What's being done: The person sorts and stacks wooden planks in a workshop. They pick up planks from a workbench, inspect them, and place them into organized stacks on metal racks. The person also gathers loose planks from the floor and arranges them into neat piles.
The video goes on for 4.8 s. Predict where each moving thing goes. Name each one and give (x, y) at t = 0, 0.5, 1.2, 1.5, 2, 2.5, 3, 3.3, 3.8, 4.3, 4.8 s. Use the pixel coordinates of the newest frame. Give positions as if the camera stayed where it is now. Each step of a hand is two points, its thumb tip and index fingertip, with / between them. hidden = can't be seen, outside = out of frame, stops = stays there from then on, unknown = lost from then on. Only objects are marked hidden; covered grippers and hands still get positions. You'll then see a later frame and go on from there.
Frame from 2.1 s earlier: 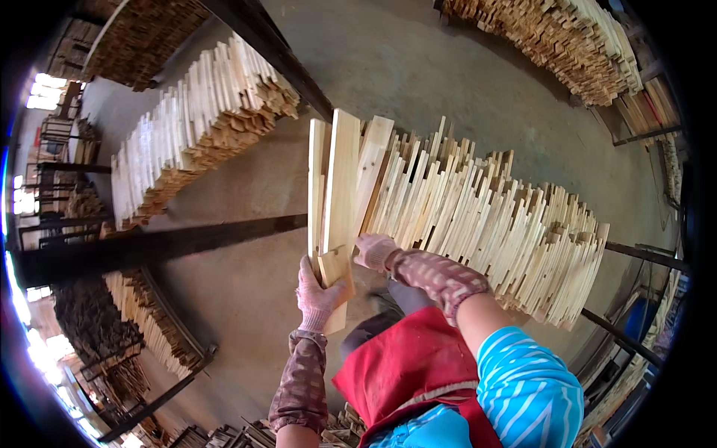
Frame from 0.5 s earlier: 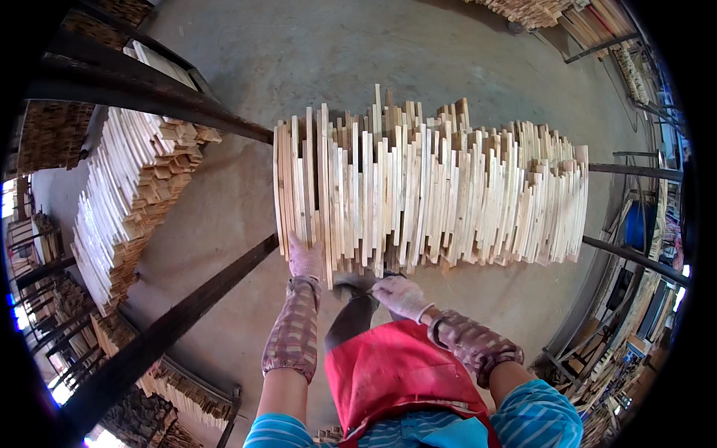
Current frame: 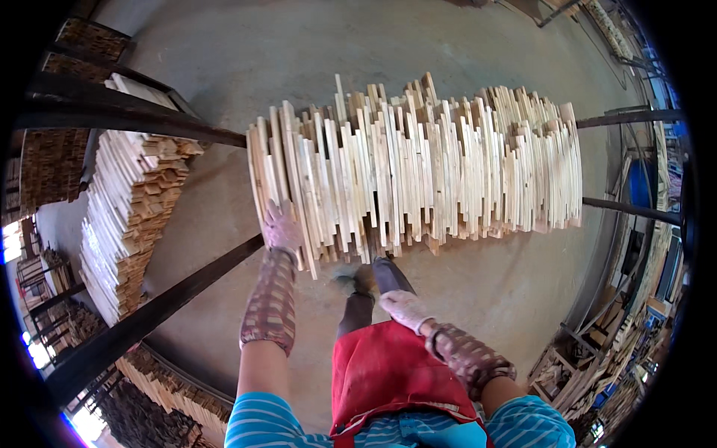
small bunch of pale wooden planks: (277, 183) (277, 176) (292, 163) (278, 173) (273, 182) (280, 167) (284, 186) (284, 186) hidden hidden hidden
short wooden block: hidden hidden (326, 244) (379, 225) (383, 215) hidden hidden hidden hidden hidden hidden
left hand: (295, 224)/(286, 202) (301, 234)/(294, 225) (314, 241)/(313, 235) (289, 211)/(261, 203) (269, 216)/(261, 222) (290, 219)/(285, 221) (291, 226)/(275, 218) (371, 258)/(368, 257) (409, 280)/(403, 280) (533, 273)/(528, 273) (631, 254)/(625, 250)
right hand: (383, 301)/(382, 301) (365, 289)/(364, 292) (315, 265)/(339, 227) (373, 239)/(383, 229) (383, 224)/(391, 226) (368, 215)/(380, 202) (369, 227)/(375, 213) (429, 309)/(429, 305) (464, 372)/(457, 370) (564, 309)/(559, 302) (573, 321)/(571, 319)

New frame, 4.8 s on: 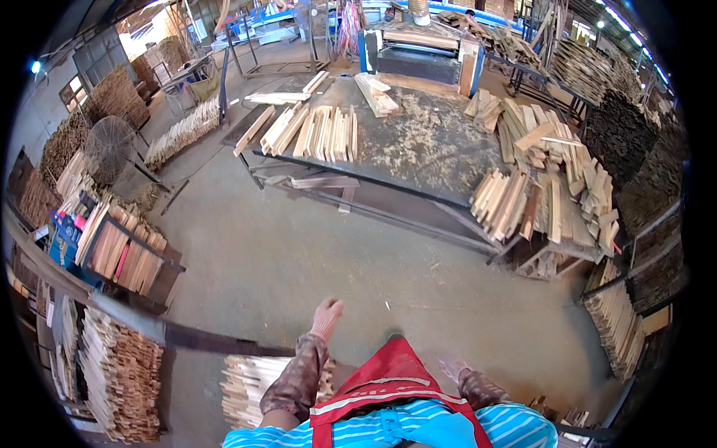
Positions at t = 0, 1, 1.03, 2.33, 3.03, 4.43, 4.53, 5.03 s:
large bundle of narrow wooden slats: (327, 133) (327, 133) (331, 132) (312, 125) (149, 194) (92, 356) (94, 359) (103, 360)
long reddish-brown wooden slat: hidden (339, 128) (339, 128) (321, 125) (145, 196) (84, 354) (86, 354) (100, 353)
left hand: (341, 304)/(342, 305) (307, 162)/(304, 154) (307, 162)/(304, 154) (302, 142)/(294, 146) (157, 221)/(148, 231) (96, 375)/(99, 380) (99, 378)/(103, 383) (97, 368)/(97, 375)
right hand: (435, 363)/(435, 360) (379, 164)/(378, 170) (377, 162)/(377, 168) (340, 143)/(347, 143) (177, 183)/(174, 174) (95, 347)/(100, 338) (94, 347)/(101, 340) (109, 348)/(116, 341)

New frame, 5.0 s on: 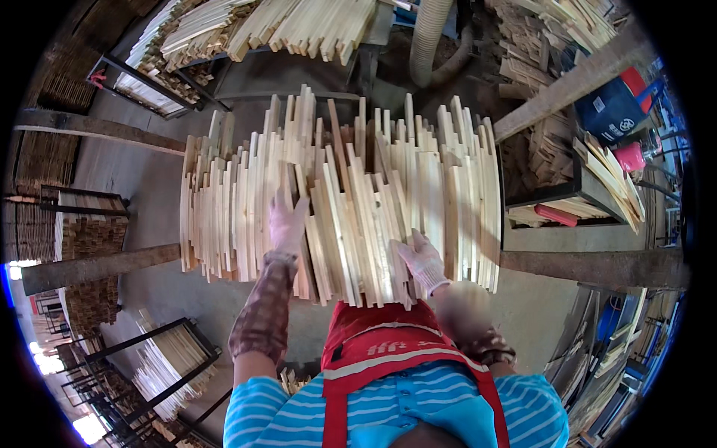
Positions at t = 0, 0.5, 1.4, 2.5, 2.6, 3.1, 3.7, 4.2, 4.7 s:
large bundle of narrow wooden slats: (352, 232) (357, 231) (360, 231) (361, 219) stops
long reddish-brown wooden slat: (344, 179) (337, 162) (501, 175) (487, 180) (486, 180) (491, 177) (493, 179) (492, 179) (494, 170)
left hand: (305, 200)/(279, 190) (343, 128)/(327, 129) (402, 229)/(389, 195) (452, 224)/(433, 203) (452, 223)/(430, 203) (455, 229)/(429, 201) (453, 227)/(431, 203) (457, 228)/(428, 204) (383, 156)/(361, 136)
right hand: (396, 243)/(413, 230) (392, 253)/(414, 231) (499, 204)/(501, 203) (487, 213)/(490, 209) (486, 215)/(489, 211) (489, 213)/(496, 206) (489, 214)/(491, 213) (489, 214)/(492, 213) (493, 205)/(495, 203)

